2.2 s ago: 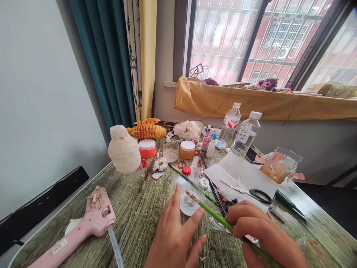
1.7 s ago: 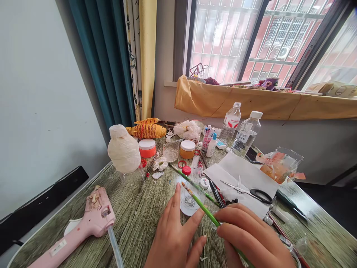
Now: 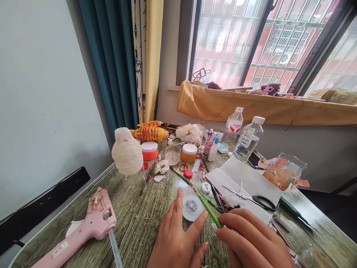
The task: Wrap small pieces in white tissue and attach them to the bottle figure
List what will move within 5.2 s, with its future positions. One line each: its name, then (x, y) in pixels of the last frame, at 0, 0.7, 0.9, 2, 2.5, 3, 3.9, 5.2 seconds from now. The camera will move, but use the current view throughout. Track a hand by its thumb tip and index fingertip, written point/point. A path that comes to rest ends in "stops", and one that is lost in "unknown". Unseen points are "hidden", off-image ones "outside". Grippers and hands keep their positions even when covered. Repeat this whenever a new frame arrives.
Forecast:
green paintbrush: (218, 222) (224, 222) (225, 223) hidden hidden hidden (235, 220) hidden
right hand: (226, 234)/(219, 238) (230, 224)/(215, 223) (229, 223)/(213, 222) unknown

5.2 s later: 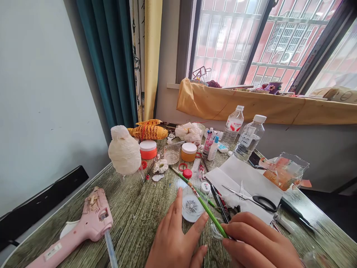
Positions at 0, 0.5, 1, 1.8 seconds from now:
left hand: (192, 239)/(205, 216) (189, 237)/(206, 213) (186, 232)/(208, 213) (191, 233)/(201, 209)

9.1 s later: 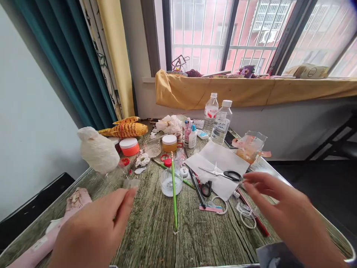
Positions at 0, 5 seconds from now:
right hand: (244, 182)/(241, 181) (210, 156)/(211, 152)

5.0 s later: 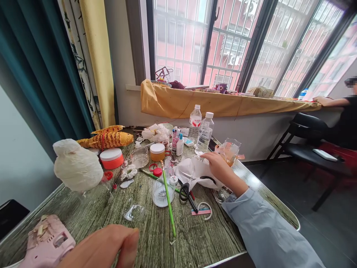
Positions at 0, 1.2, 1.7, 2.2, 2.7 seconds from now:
right hand: (198, 163)/(198, 159) (201, 168)/(198, 169) (186, 192)/(181, 192) (205, 182)/(205, 183) (195, 201)/(190, 203)

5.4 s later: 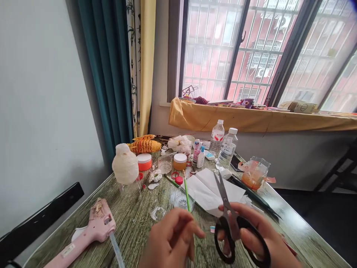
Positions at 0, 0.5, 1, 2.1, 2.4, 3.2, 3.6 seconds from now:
large black-handled scissors: (230, 220) (232, 222) (230, 228) (228, 228) (227, 228) (224, 225) (229, 214)
left hand: (197, 217)/(198, 232) (196, 182)/(190, 190) (204, 193)/(199, 206) (203, 196)/(201, 206) (205, 198)/(204, 208) (212, 205)/(211, 216) (211, 208)/(213, 204)
right hand: (241, 230)/(220, 210) (222, 238)/(216, 219) outside/(215, 234) (227, 258)/(216, 244) (225, 257)/(216, 242) (217, 246)/(217, 244) (213, 218)/(215, 216)

